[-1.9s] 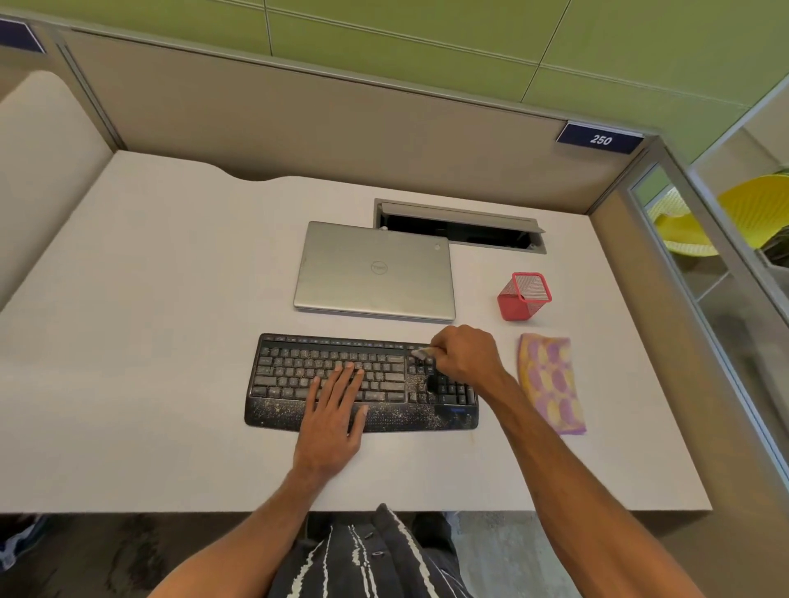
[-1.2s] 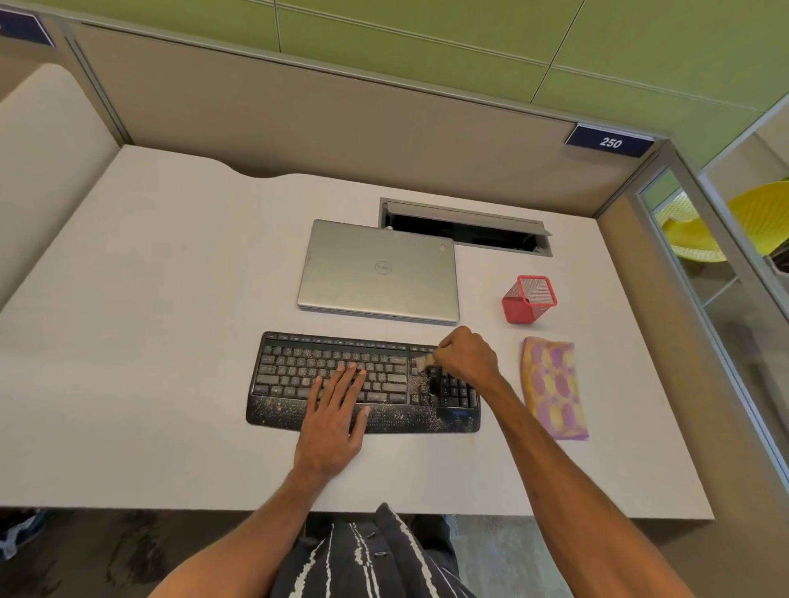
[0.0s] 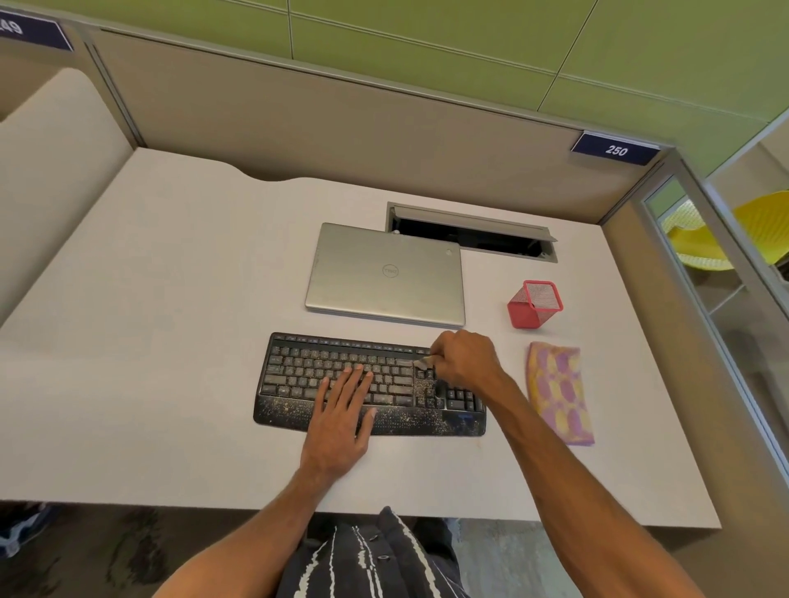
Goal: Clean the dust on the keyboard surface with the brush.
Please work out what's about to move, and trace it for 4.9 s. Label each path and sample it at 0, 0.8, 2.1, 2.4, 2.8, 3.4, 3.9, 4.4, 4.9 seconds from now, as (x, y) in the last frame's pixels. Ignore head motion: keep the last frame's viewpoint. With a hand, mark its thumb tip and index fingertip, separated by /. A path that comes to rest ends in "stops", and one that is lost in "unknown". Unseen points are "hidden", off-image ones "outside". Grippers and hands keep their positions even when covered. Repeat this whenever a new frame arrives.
right hand: (427, 354)/(433, 353) (431, 364)/(432, 365) (425, 362)/(423, 365) (422, 353)/(421, 353) (431, 356)/(430, 354) (432, 363)/(430, 365) (444, 357)/(438, 361) (426, 363)/(425, 361) (434, 365)/(428, 361)

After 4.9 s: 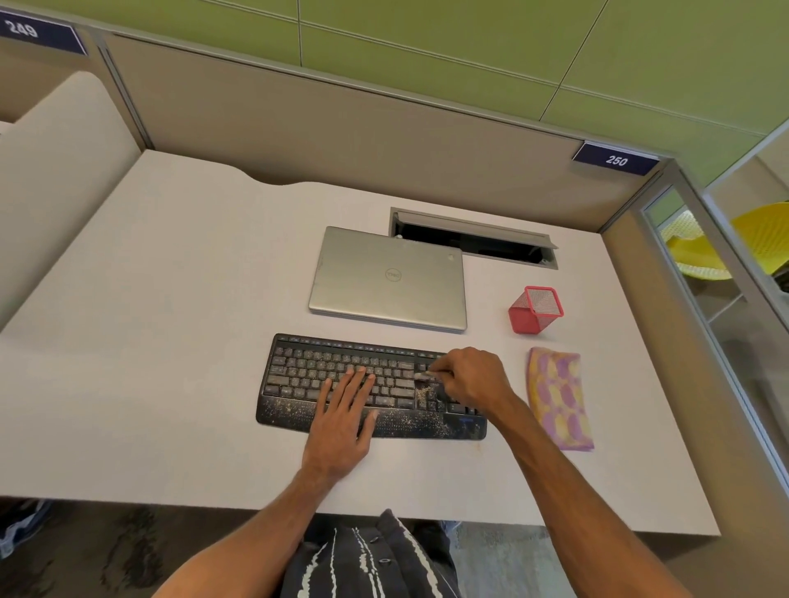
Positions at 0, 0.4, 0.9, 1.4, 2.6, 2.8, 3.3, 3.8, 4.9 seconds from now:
small cleaning brush: (427, 376) (439, 361) (433, 370) (422, 367) (443, 371) (445, 373) (448, 368) (451, 364) (433, 375)
right hand: (436, 368)/(430, 364) (445, 357)/(443, 360) (443, 370)/(439, 371) (431, 363)/(429, 365) (455, 369)/(452, 368) (453, 374)/(449, 374) (459, 365)/(456, 362) (461, 363)/(459, 359) (440, 368)/(432, 365)

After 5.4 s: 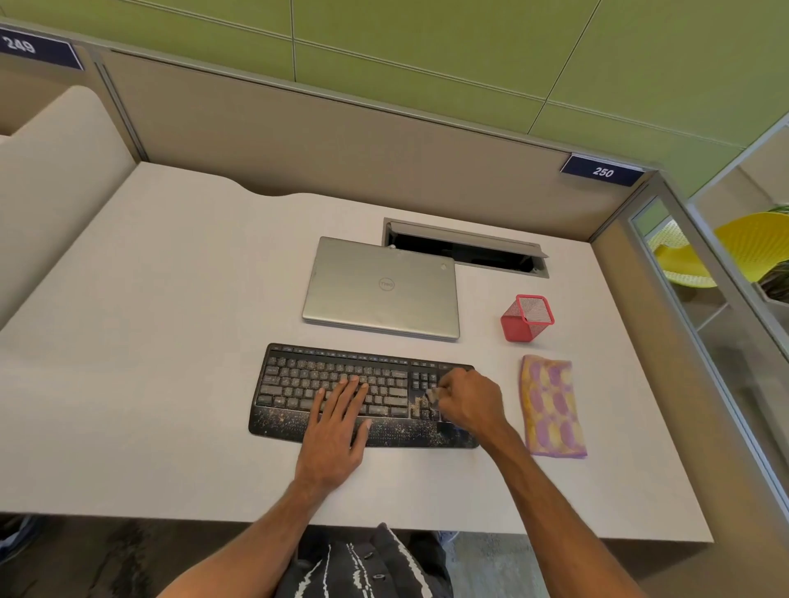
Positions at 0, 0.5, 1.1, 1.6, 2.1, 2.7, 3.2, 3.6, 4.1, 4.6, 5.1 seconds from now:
small cleaning brush: (435, 393) (439, 395) (438, 410) (444, 419) (450, 403) (441, 414) (440, 410) (426, 402) (419, 403) (415, 407) (418, 411)
right hand: (440, 391)/(444, 396) (450, 393)/(447, 392) (448, 406)/(440, 407) (455, 415)/(449, 412) (462, 401)/(458, 402) (449, 411)/(447, 411) (452, 405)/(449, 403) (435, 394)/(433, 393) (421, 399)/(423, 401) (421, 406)/(417, 409) (424, 405)/(420, 404)

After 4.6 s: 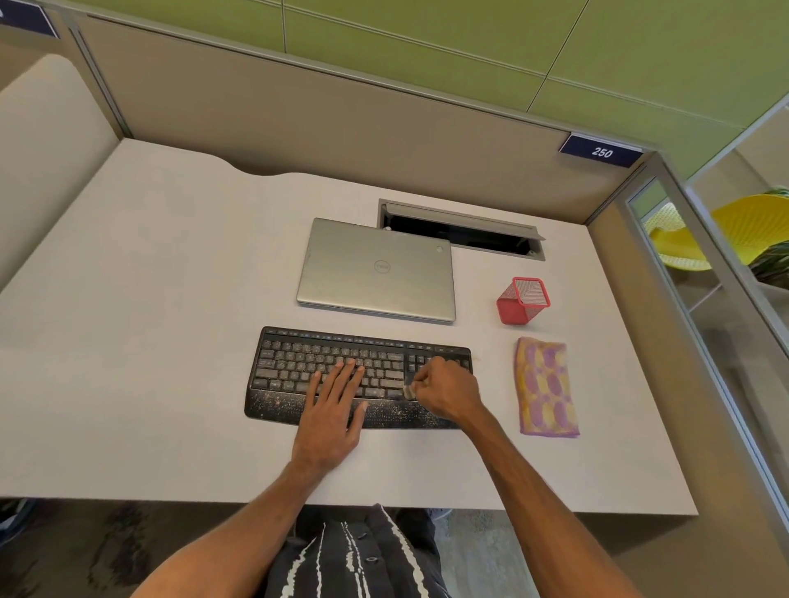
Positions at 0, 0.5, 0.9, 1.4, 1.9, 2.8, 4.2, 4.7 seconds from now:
small cleaning brush: (412, 390) (415, 393) (422, 389) (420, 390) (425, 382) (420, 381) (434, 401) (438, 382)
right hand: (418, 388)/(413, 391) (421, 388)/(416, 386) (431, 386)/(426, 388) (431, 380)/(428, 381) (436, 376)/(434, 378) (431, 379)/(429, 385) (443, 396)/(440, 397) (449, 378)/(446, 378)

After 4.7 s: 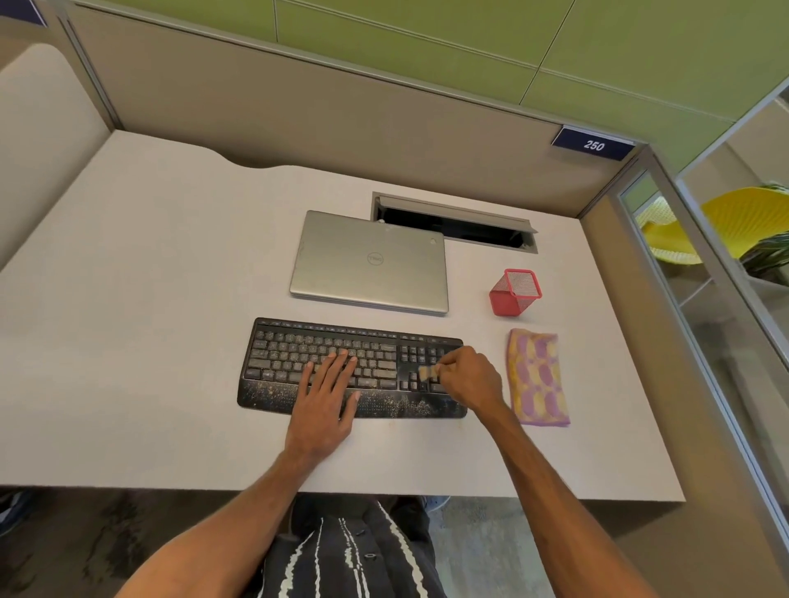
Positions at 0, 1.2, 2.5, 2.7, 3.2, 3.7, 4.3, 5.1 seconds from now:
small cleaning brush: (430, 371) (412, 384) (416, 372) (413, 381) (411, 389) (416, 389) (409, 397) (421, 431)
right hand: (441, 367)/(438, 367) (425, 376)/(422, 379) (430, 368)/(425, 369) (427, 384)/(431, 395) (421, 396)/(425, 407) (428, 399)/(427, 404) (418, 408)/(417, 406) (432, 446)/(428, 434)

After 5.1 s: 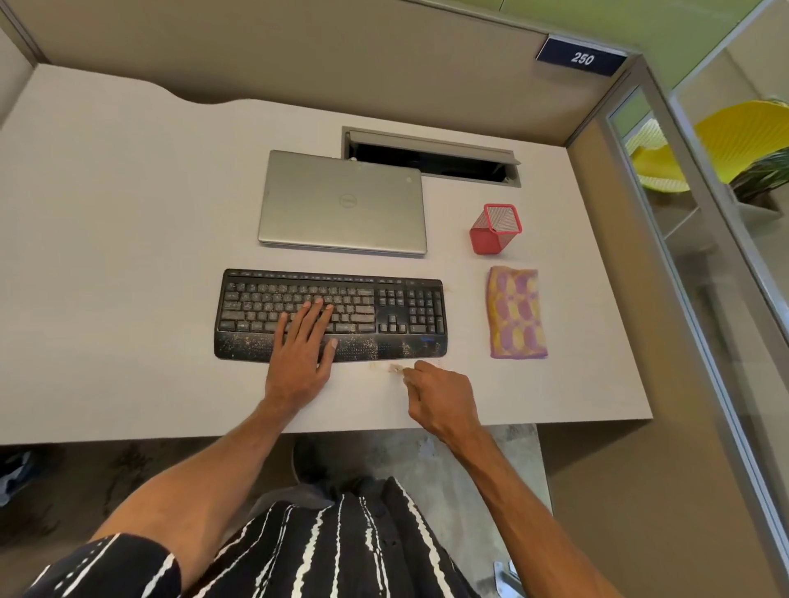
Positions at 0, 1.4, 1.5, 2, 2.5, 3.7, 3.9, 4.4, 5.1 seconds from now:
small cleaning brush: (399, 370) (416, 336) (417, 346) (426, 343) (434, 336) (447, 343) (448, 361) (429, 366) (383, 334)
right hand: (410, 383)/(406, 372) (428, 356)/(423, 336) (428, 366)/(422, 347) (438, 364)/(432, 346) (446, 359)/(443, 346) (460, 361)/(456, 352) (461, 376)/(456, 373) (444, 374)/(439, 374) (395, 346)/(389, 342)

